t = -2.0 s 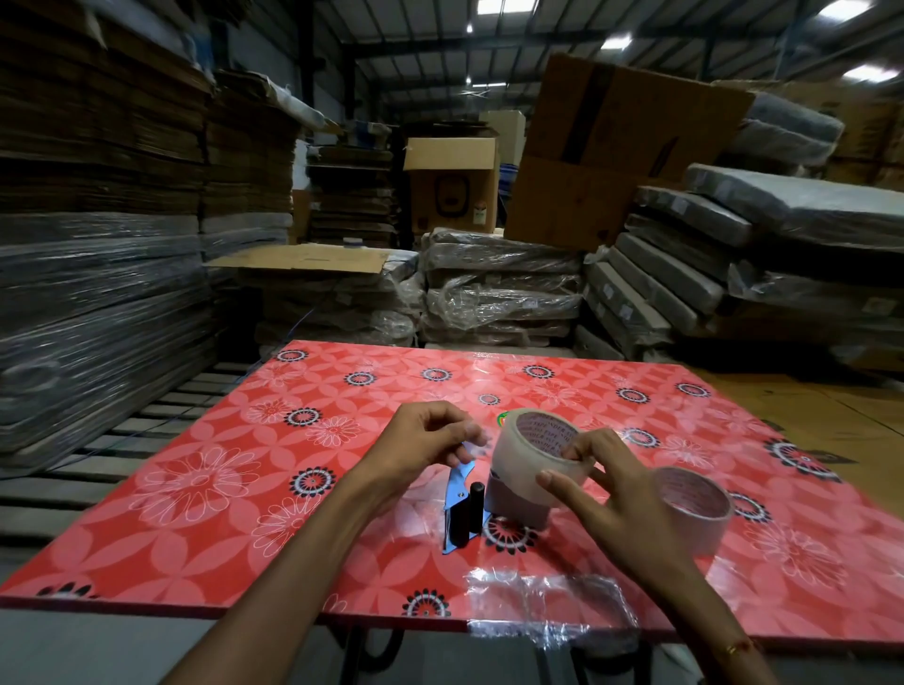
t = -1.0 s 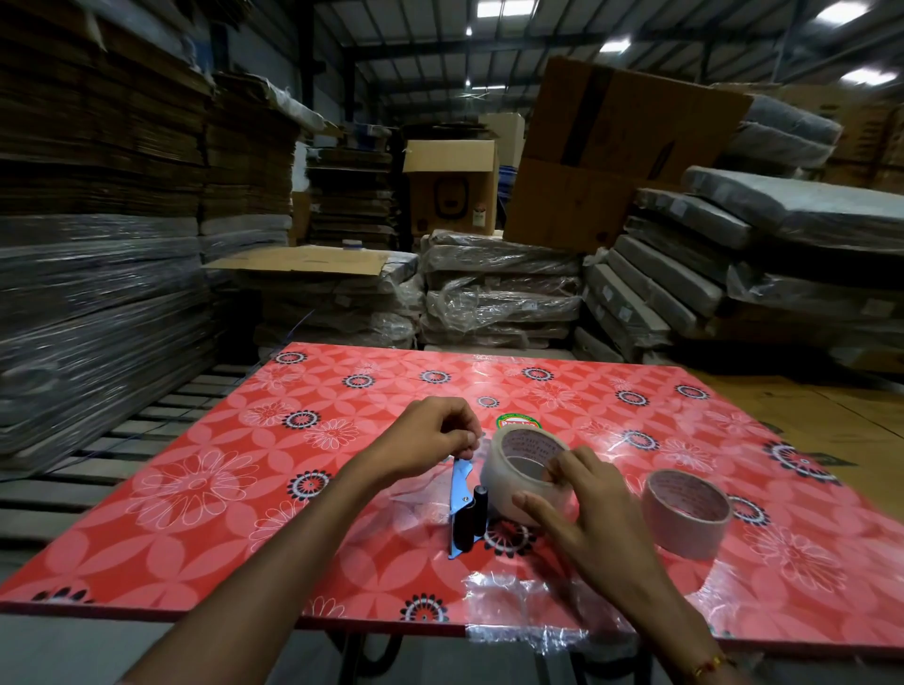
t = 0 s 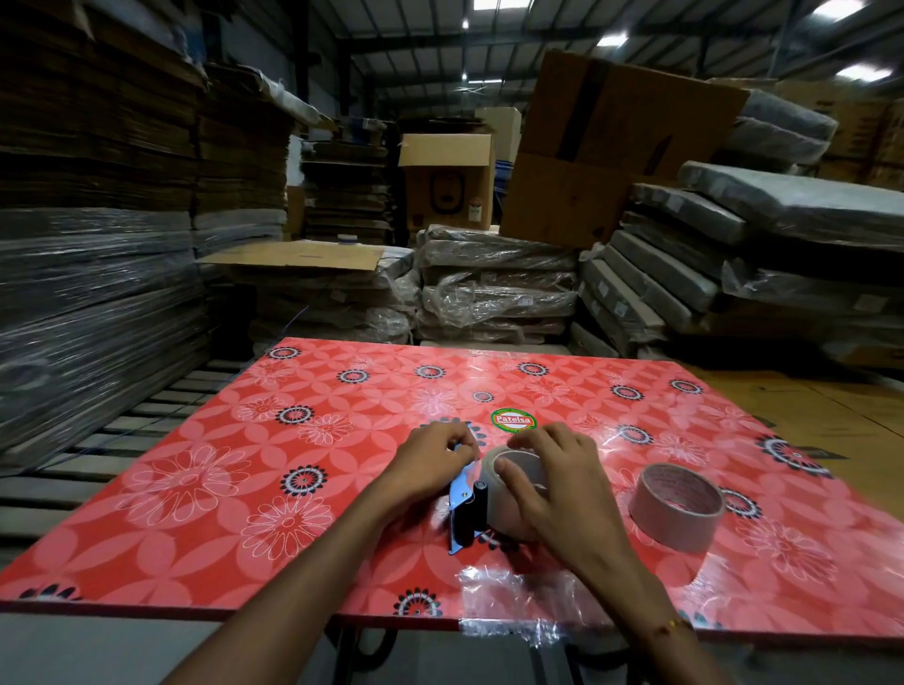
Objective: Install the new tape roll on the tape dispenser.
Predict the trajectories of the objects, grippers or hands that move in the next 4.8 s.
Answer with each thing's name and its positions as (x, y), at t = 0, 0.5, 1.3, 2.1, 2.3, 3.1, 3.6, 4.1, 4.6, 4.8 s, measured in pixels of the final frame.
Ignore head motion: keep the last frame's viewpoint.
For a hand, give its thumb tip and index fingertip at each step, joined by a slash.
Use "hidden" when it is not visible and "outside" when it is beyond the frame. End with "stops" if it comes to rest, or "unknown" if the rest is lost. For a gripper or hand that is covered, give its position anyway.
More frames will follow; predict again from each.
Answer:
clear tape roll: (514, 494) (514, 506) (510, 507) (517, 508) (516, 508) (508, 516) (505, 517) (503, 518) (508, 522) (510, 522)
blue tape dispenser: (466, 508) (463, 507) (462, 506) (451, 489) (448, 488) stops
left hand: (467, 453)/(477, 461) (466, 448)/(480, 445) (464, 440)/(475, 445) (465, 489)/(475, 460) (456, 488)/(459, 458) (439, 502)/(450, 452) (440, 499)/(452, 449) (455, 501)/(458, 455) (447, 497)/(458, 455) (444, 495)/(456, 452)
right hand: (502, 463)/(508, 450) (476, 445)/(483, 456) (465, 439)/(482, 455) (479, 459)/(463, 460) (474, 457)/(461, 462) (468, 468)/(451, 452) (476, 472)/(456, 457) (470, 471)/(453, 455) (462, 479)/(449, 460) (465, 471)/(451, 455)

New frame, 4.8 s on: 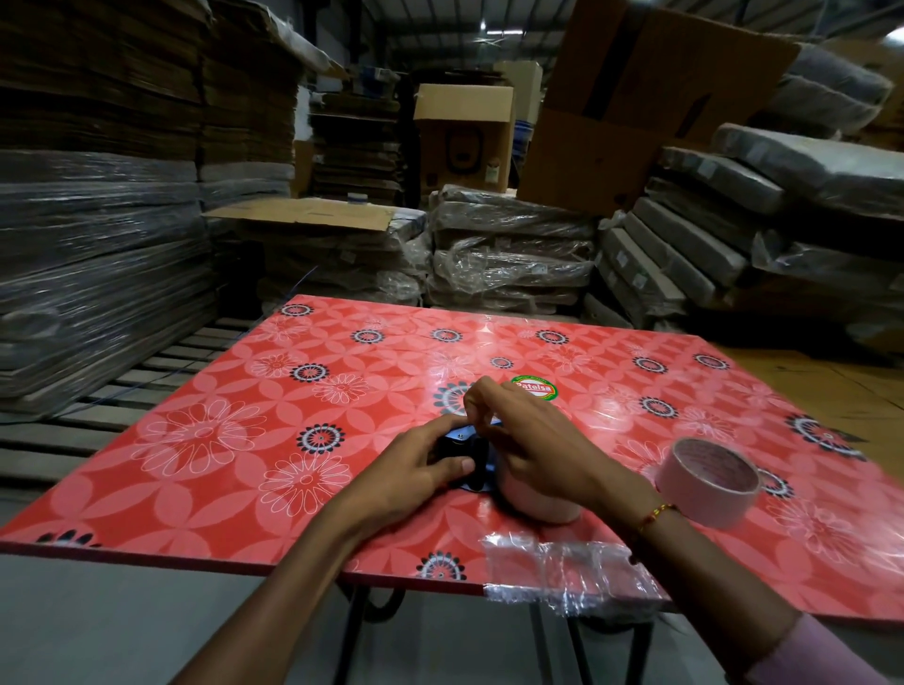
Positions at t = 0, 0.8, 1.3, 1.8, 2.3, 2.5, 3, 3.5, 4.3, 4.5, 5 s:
clear tape roll: (538, 490) (539, 496) (539, 496) (529, 501) (529, 501) (529, 500) (528, 500) (519, 502) stops
left hand: (466, 460)/(480, 417) (467, 463)/(484, 418) (468, 463)/(475, 419) (447, 450)/(454, 408) (442, 443)/(457, 414) (447, 442)/(460, 408) (453, 435)/(452, 430) (453, 436)/(450, 437) (442, 453)/(456, 409) (440, 452)/(455, 415) (443, 453)/(462, 424)
right hand: (492, 437)/(477, 419) (492, 434)/(479, 423) (482, 429)/(474, 430) (478, 427)/(464, 422) (473, 425)/(461, 423) (471, 423)/(464, 421) (472, 424)/(465, 421) (474, 438)/(472, 439) (478, 427)/(482, 426) stops

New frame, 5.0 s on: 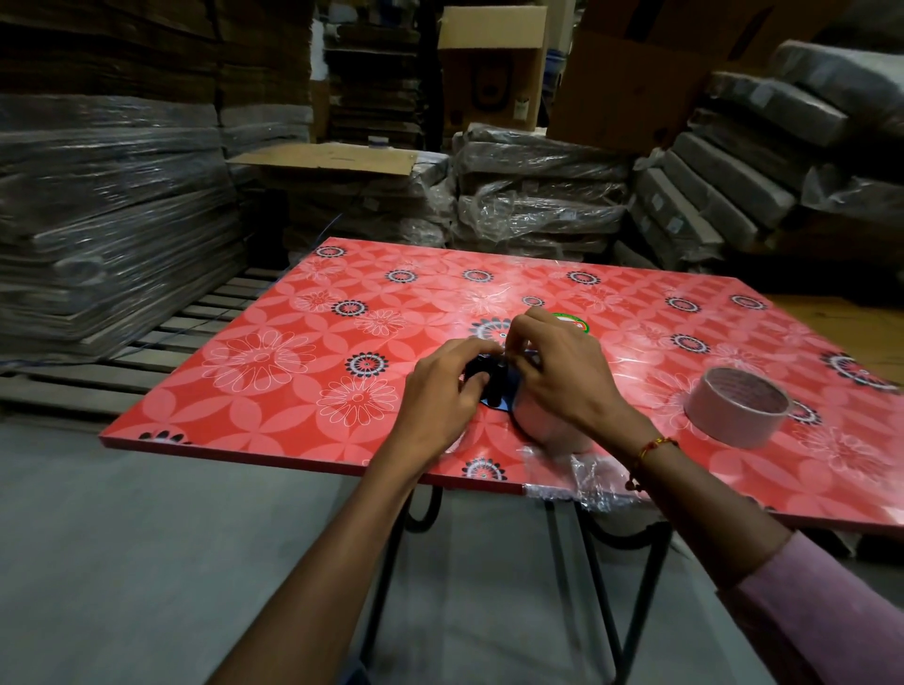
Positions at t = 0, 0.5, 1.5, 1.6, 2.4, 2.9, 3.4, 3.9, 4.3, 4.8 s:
left hand: (483, 375)/(501, 349) (482, 386)/(465, 363) (476, 388)/(468, 374) (478, 382)/(467, 373) (482, 384)/(463, 379) (468, 387)/(458, 381) (483, 362)/(494, 354) (482, 359)/(472, 365) (479, 364)/(471, 368) (481, 394)/(459, 343)
right hand: (515, 351)/(514, 348) (514, 353)/(511, 352) (510, 353)/(507, 350) (510, 350)/(504, 346) (502, 355)/(507, 354) (510, 357)/(511, 356) (506, 356)/(509, 359) (502, 360)/(502, 362) (507, 371)/(505, 369) (504, 368)/(500, 365)

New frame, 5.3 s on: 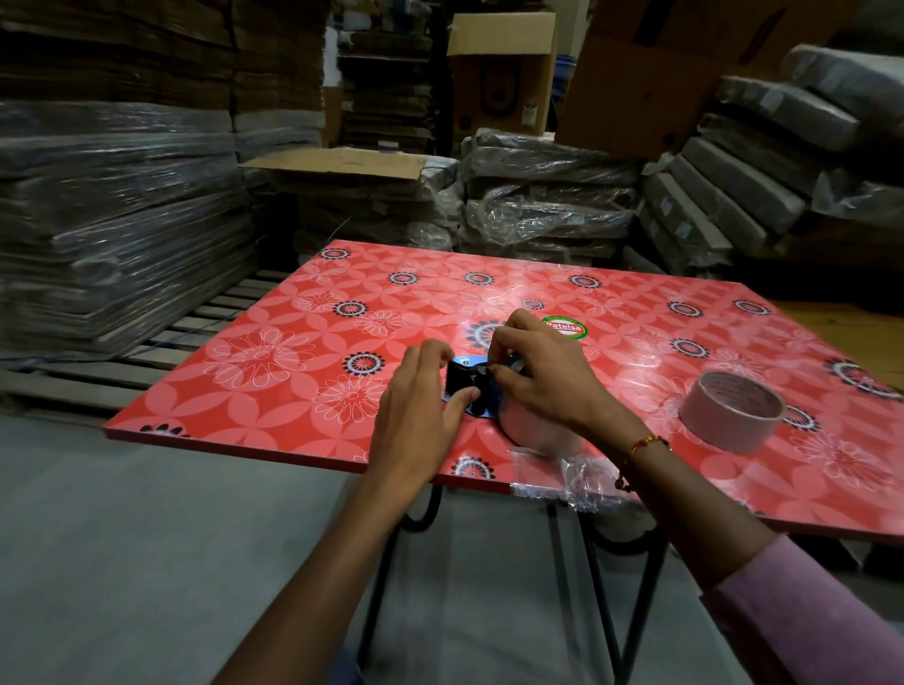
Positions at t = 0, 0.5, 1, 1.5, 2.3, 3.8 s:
left hand: (475, 388)/(456, 361) (466, 393)/(462, 401) (465, 397)/(461, 400) (461, 400)/(454, 403) (452, 390)/(449, 398) (457, 389)/(449, 383)
right hand: (493, 367)/(494, 364) (496, 368)/(493, 366) (497, 370)/(502, 369) (493, 357)/(494, 361) (490, 358)/(491, 357) (497, 355)/(496, 335)

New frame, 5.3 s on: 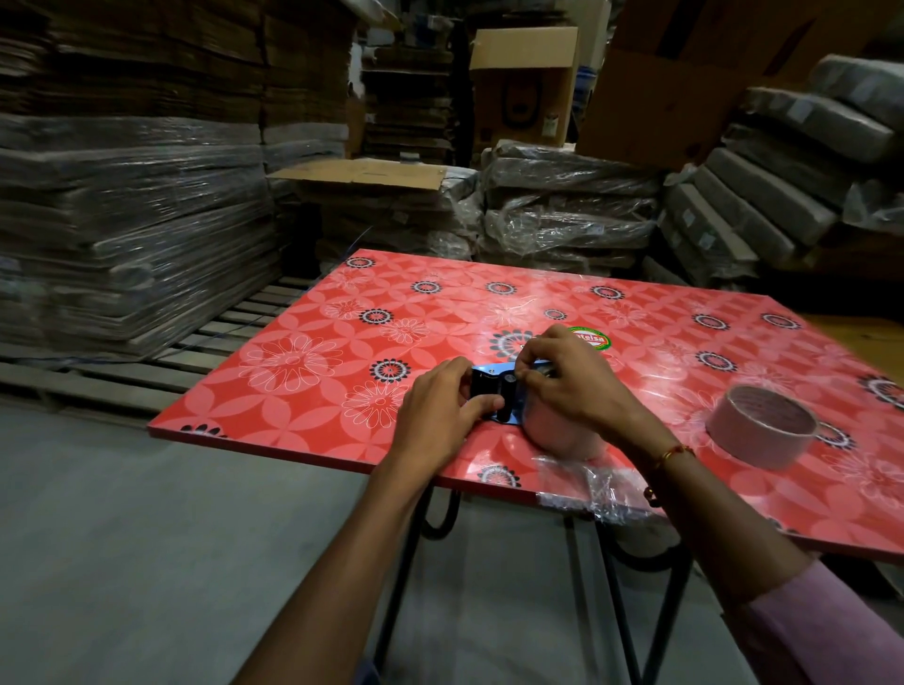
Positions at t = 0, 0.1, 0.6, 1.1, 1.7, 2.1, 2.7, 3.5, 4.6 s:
left hand: (501, 397)/(474, 389) (496, 395)/(473, 391) (507, 396)/(482, 389) (491, 389)/(475, 391) (491, 399)/(473, 369) (495, 395)/(479, 403) (484, 397)/(477, 405) (483, 405)/(471, 408) (469, 414)/(457, 417)
right hand: (518, 369)/(517, 372) (519, 372)/(516, 375) (518, 369)/(518, 375) (518, 371)/(517, 377) (515, 373)/(513, 380) (513, 373)/(511, 380) (518, 377)/(517, 379) (518, 378)/(522, 367) (541, 376)/(524, 370)

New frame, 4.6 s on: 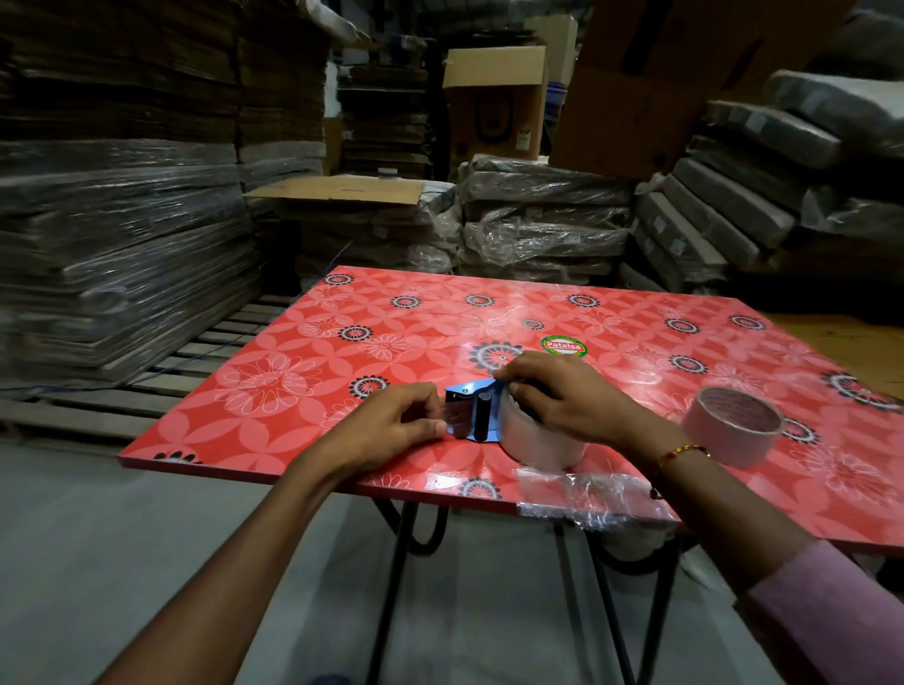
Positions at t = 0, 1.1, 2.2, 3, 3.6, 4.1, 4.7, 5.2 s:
clear tape roll: (542, 434) (542, 433) (546, 442) (543, 450) (544, 437) (535, 431) (540, 425) (525, 380)
blue tape dispenser: (476, 411) (477, 413) (471, 394) (484, 379) (503, 377) (514, 366) (529, 362) (534, 334)
left hand: (447, 427)/(436, 430) (438, 425)/(435, 414) (431, 381)/(436, 374) (442, 356)/(440, 354) (443, 353)/(443, 356) (507, 374)/(482, 336) (494, 379)/(497, 320) (499, 328)/(513, 289)
right hand: (517, 386)/(501, 381) (528, 391)/(497, 380) (515, 405)/(507, 413) (524, 420)/(503, 398) (533, 407)/(506, 357) (531, 400)/(534, 342) (530, 409)/(532, 350) (524, 333)/(521, 329)

